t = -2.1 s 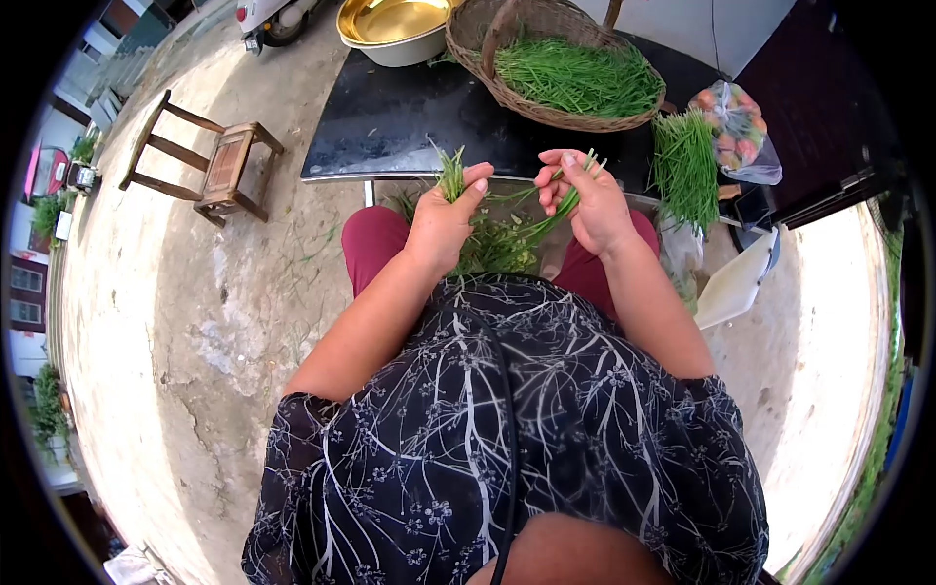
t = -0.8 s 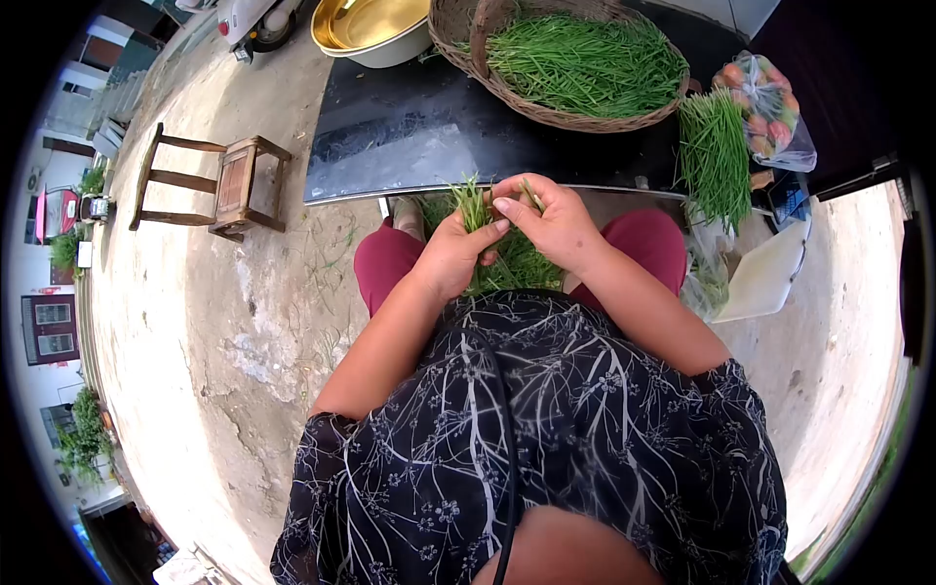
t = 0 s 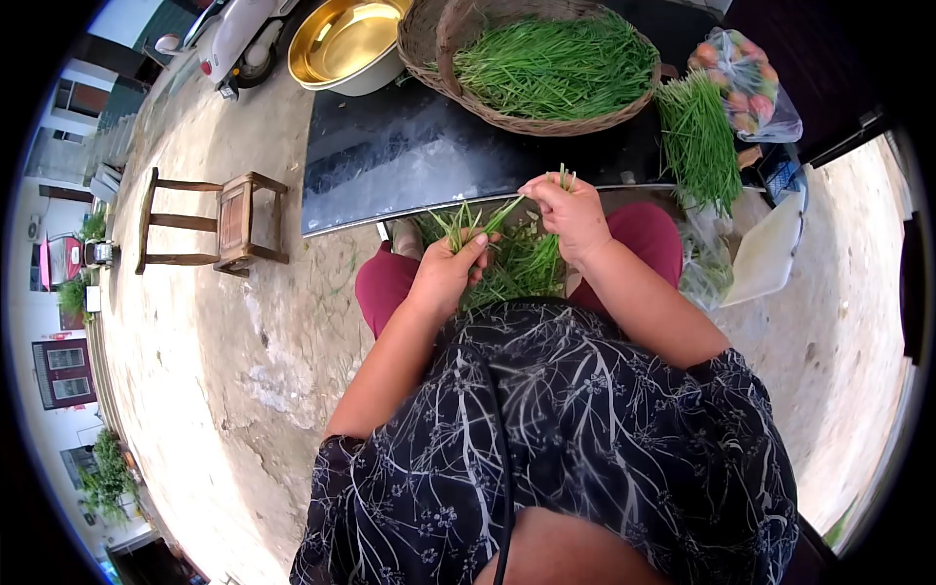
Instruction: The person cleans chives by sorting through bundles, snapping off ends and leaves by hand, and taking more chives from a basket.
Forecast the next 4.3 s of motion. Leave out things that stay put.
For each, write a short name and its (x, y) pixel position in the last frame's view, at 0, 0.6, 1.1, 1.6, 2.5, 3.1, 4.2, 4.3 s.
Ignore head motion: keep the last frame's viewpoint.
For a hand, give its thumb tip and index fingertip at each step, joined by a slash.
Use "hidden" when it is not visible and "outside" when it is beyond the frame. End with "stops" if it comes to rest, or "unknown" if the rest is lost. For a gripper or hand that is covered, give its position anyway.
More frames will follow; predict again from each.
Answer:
small bunch of untrimmed chives: (459, 235) (417, 231) (457, 240) (451, 240) (450, 237) (466, 245) (472, 245) (473, 241)
small bunch of trimmed chives: (563, 187) (576, 191) (535, 224) (558, 204) (559, 206) (576, 216) (514, 233) (521, 223)
left hand: (486, 239)/(494, 241) (452, 224)/(448, 215) (497, 241)/(494, 235) (488, 243)/(485, 244) (482, 242)/(488, 251) (497, 258)/(499, 261) (505, 257)/(504, 238) (494, 252)/(497, 240)
right hand: (529, 191)/(535, 194) (543, 181)/(546, 186) (500, 228)/(500, 229) (528, 203)/(530, 199) (544, 213)/(556, 216) (572, 151)/(556, 169) (482, 240)/(483, 239) (488, 232)/(487, 235)

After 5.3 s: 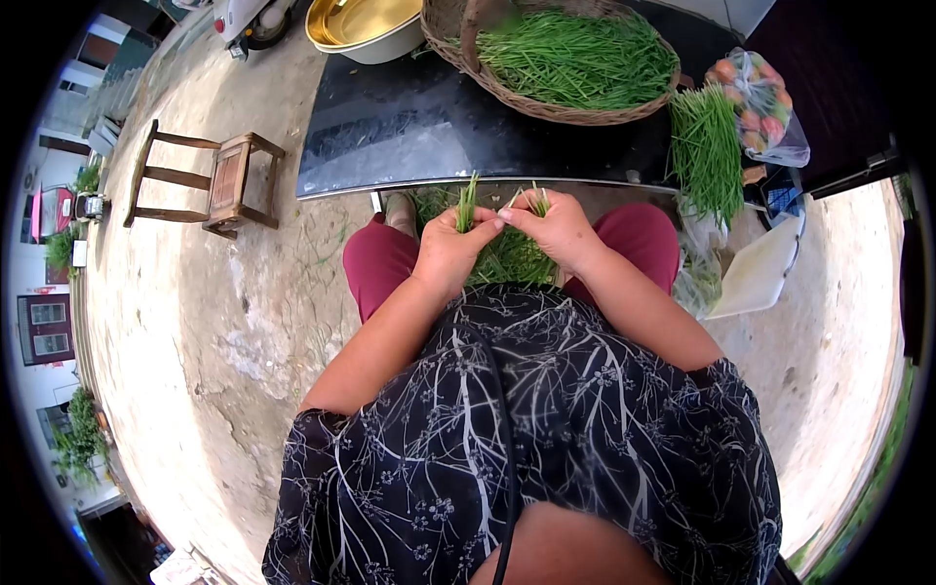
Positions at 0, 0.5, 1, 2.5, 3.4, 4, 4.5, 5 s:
small bunch of untrimmed chives: (465, 212) (462, 212) (472, 214) (459, 215) (481, 214) (497, 211) (491, 210) (455, 203)
small bunch of trimmed chives: (538, 205) (562, 192) (549, 204) (606, 195) (525, 216) (543, 200) (557, 195) (596, 205)
left hand: (501, 222)/(497, 217) (494, 222)/(489, 221) (502, 226)/(499, 232) (483, 223)/(491, 231) (503, 239)/(509, 210) (509, 230)/(517, 205) (498, 221)/(500, 214) (464, 210)/(466, 211)
right hand: (505, 214)/(510, 216) (527, 194)/(529, 183) (512, 211)/(512, 214) (632, 129)/(609, 133) (492, 222)/(480, 211) (509, 203)/(504, 197) (522, 192)/(523, 194) (606, 146)/(595, 149)

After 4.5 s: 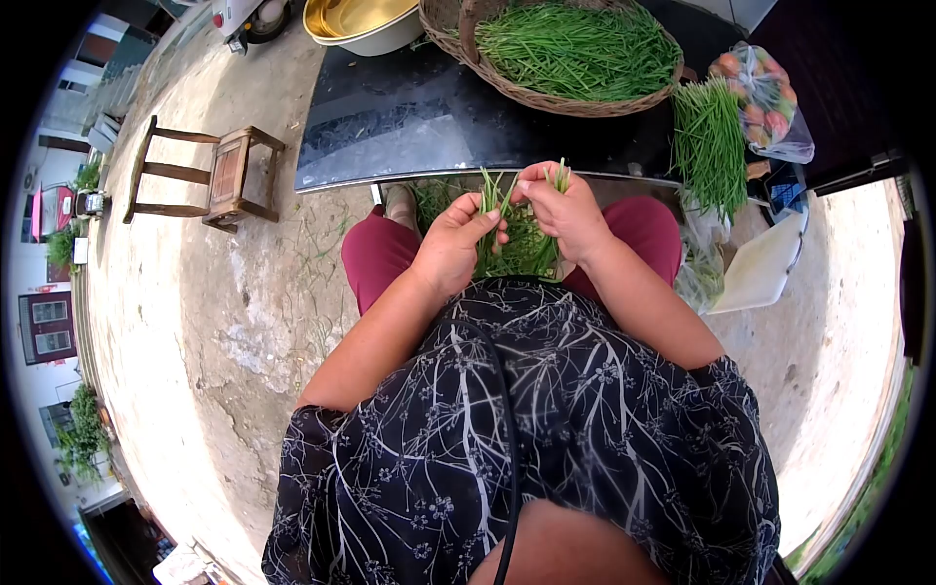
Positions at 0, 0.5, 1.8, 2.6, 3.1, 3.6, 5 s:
small bunch of untrimmed chives: (490, 202) (454, 195) (487, 206) (470, 211) (463, 208) (473, 212) (463, 207)
small bunch of trimmed chives: (557, 187) (597, 198) (538, 199) (559, 193) (568, 185) (549, 197) (602, 193)
left hand: (497, 213)/(499, 206) (463, 202)/(464, 204) (494, 215)/(505, 193) (503, 217)/(499, 213) (495, 214)/(492, 212) (506, 216)/(503, 213) (488, 219)/(494, 224)
right hand: (522, 184)/(523, 186) (608, 138)/(596, 141) (504, 207)/(504, 205) (523, 199)/(518, 179) (532, 193)/(536, 196) (512, 208)/(516, 210) (627, 137)/(605, 134)

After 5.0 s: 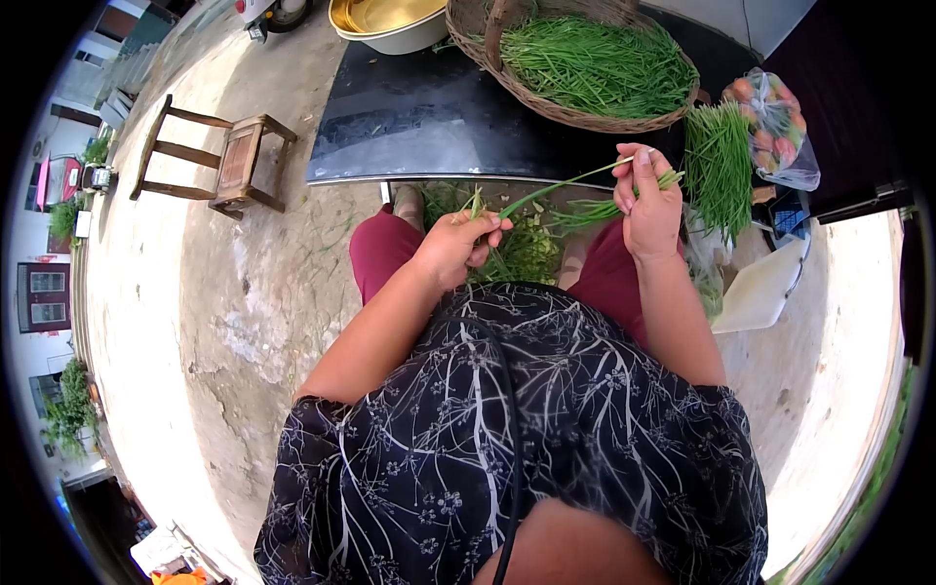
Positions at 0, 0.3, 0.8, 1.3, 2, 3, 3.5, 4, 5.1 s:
small bunch of untrimmed chives: (477, 211) (453, 203) (501, 214) (458, 202) (485, 217) (502, 215) (495, 216) (476, 212) hidden
small bunch of trimmed chives: (614, 206) (600, 195) (558, 205) (589, 192) (583, 196) (567, 213) (614, 213) (596, 212) (746, 169)
left hand: (501, 224)/(506, 230) (476, 206)/(484, 200) (526, 229)/(531, 211) (485, 199)/(490, 193) (514, 222)/(514, 220) (522, 226)/(526, 234) (514, 231)/(520, 234) (458, 179)/(497, 188) (495, 228)/(485, 213)
right hand: (642, 154)/(621, 150) (632, 160)/(608, 164) (521, 204)/(516, 203) (558, 182)/(547, 188) (551, 195)/(552, 199) (532, 215)/(526, 215) (651, 151)/(632, 152) (596, 170)/(577, 175) (765, 131)/(770, 134)

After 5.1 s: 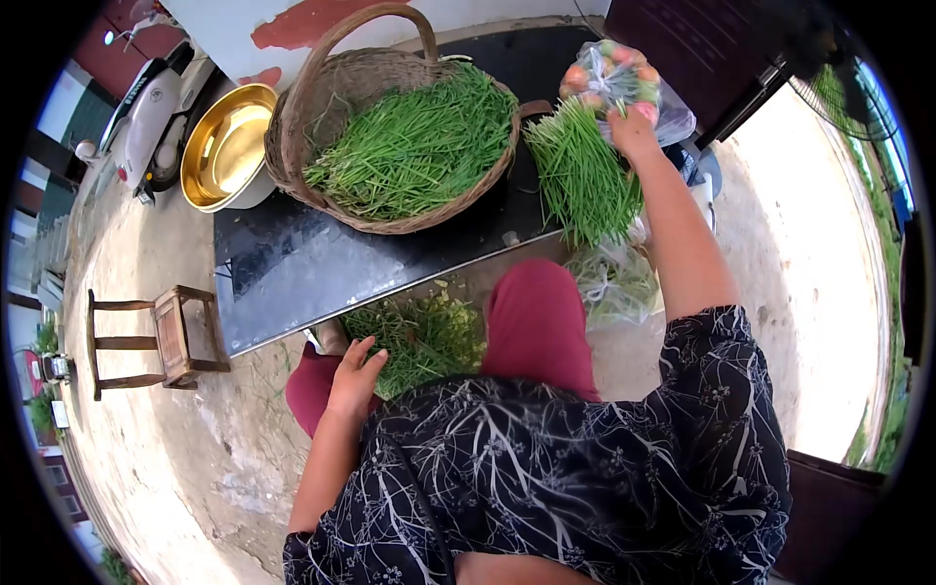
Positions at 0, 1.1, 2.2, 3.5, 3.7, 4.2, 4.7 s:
thick bunch of long chives: hidden hidden (401, 179) (410, 195) (417, 145) (501, 56) (507, 7)
left hand: (382, 354)/(372, 338) (375, 338)/(367, 328) (370, 339)/(363, 330) (374, 338)/(365, 328) (372, 337)/(364, 327) (368, 317)/(358, 305) (353, 206)/(349, 186)
right hand: (610, 111)/(619, 108) (378, 166)/(364, 131) (420, 189)/(392, 170) (434, 216)/(419, 202) (427, 160)/(420, 150) (505, 25)/(497, 16) outside

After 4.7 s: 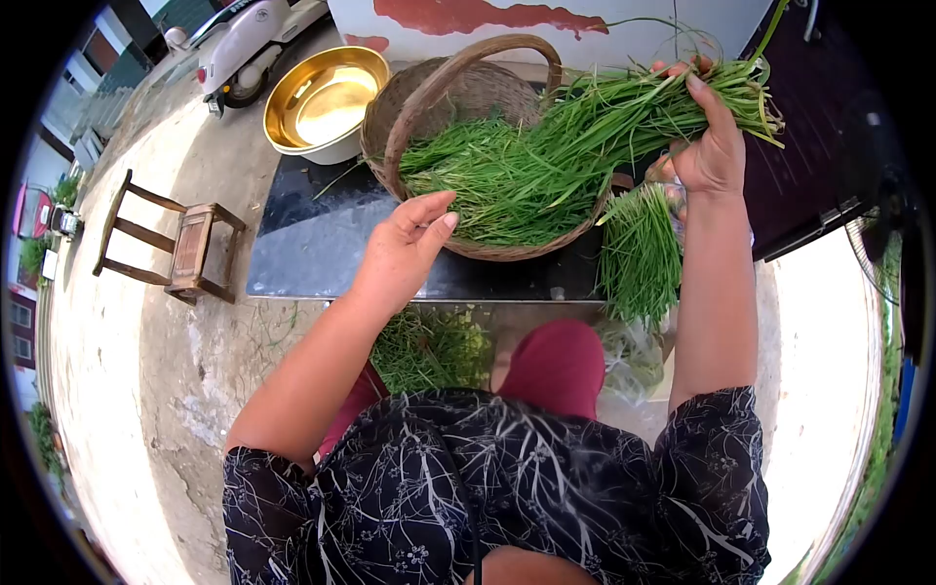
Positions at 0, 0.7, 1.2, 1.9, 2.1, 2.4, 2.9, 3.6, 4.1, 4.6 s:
thick bunch of long chives: (658, 105) (539, 170) (520, 204) (482, 296) (482, 304) (442, 308) (405, 318) (364, 313) (309, 322) (203, 346)
handful of long chives: hidden hidden hidden hidden hidden hidden hidden (402, 305) (387, 305) (257, 187)
left hand: (453, 219)/(452, 198) (481, 129)/(495, 129) (484, 131)/(492, 112) (483, 302)/(477, 276) (473, 294)/(478, 280) (425, 301)/(436, 288) (391, 309)/(401, 291) (374, 313)/(379, 298) (289, 295)/(296, 298) (176, 329)/(183, 338)
right hand: (696, 84)/(691, 61) (527, 154)/(531, 127) (513, 170)/(490, 162) (471, 260)/(475, 234) (481, 274)/(479, 244) (469, 289)/(463, 253) (424, 307)/(418, 272) (383, 308)/(386, 290) (390, 279)/(389, 276) (267, 170)/(263, 160)

